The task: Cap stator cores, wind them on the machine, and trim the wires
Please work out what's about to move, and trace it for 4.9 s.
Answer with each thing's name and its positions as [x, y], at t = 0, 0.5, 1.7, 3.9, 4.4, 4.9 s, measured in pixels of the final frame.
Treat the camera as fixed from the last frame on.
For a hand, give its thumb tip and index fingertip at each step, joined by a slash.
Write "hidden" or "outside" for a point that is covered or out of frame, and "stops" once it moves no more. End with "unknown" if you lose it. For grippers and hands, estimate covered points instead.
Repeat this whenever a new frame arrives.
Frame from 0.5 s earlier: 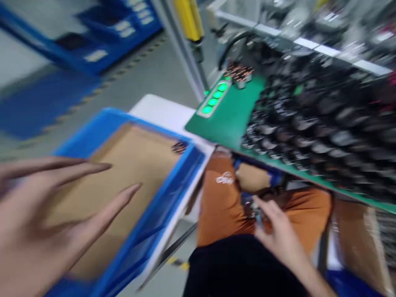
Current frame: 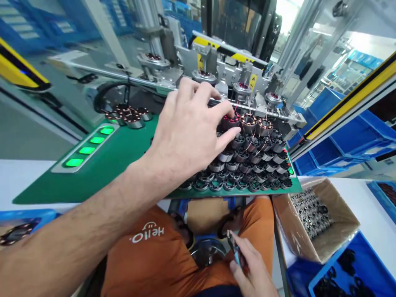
blue-handled wire cutters: [236, 251] [238, 248] [224, 250] hidden [219, 242] [228, 251]
stator with red windings: [231, 123] [192, 235] [176, 255] hidden hidden hidden
left hand: [241, 129]/[228, 120] [214, 257]/[197, 242] [193, 267]/[180, 261] unknown
right hand: [232, 267]/[230, 236] [229, 254]/[223, 227] [214, 264]/[205, 234] unknown

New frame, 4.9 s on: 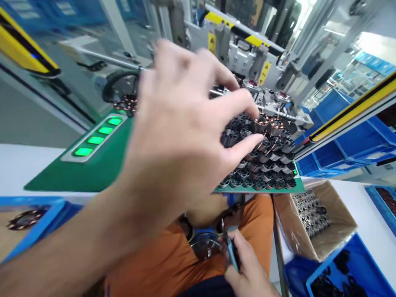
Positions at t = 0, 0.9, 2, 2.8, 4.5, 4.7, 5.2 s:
blue-handled wire cutters: [230, 247] [238, 244] [220, 271] [214, 253] [239, 239] [233, 243] [236, 251]
stator with copper windings: [262, 125] [187, 241] [177, 273] [189, 235] outside outside [10, 230]
left hand: [259, 140]/[230, 123] [194, 249]/[187, 257] [200, 268]/[178, 280] [192, 236]/[197, 241] [6, 236]/outside [19, 222]/outside [274, 140]/[281, 126]
right hand: [228, 274]/[217, 246] [228, 259]/[220, 233] [223, 285]/[196, 256] [216, 261]/[205, 229] [230, 259]/[222, 246] [225, 260]/[217, 249] [229, 275]/[219, 254]

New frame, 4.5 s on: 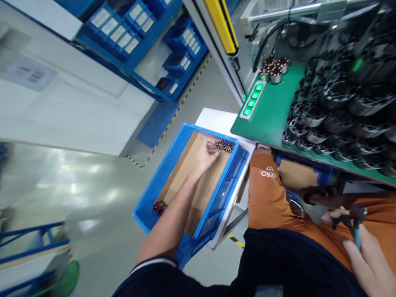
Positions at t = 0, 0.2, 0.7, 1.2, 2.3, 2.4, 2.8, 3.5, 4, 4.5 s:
blue-handled wire cutters: [357, 227] [347, 225] [349, 235] [377, 247] [361, 238] [361, 238] [368, 235] [355, 235] [358, 234] [346, 227]
stator with copper windings: [220, 145] [221, 146] [226, 147] [235, 149] stops
stator with copper windings: hidden hidden hidden hidden [325, 207] [323, 207] [320, 199] [342, 206] [341, 204] [326, 198]
left hand: [223, 149]/[218, 145] [233, 144]/[221, 128] unknown
right hand: [340, 236]/[331, 219] [333, 232]/[323, 217] [338, 248]/[327, 223] [361, 246]/[348, 225] [350, 242]/[333, 208] [349, 241]/[333, 209] [347, 236]/[341, 206] [344, 238]/[362, 207] [345, 234]/[361, 208] [340, 229]/[343, 196]

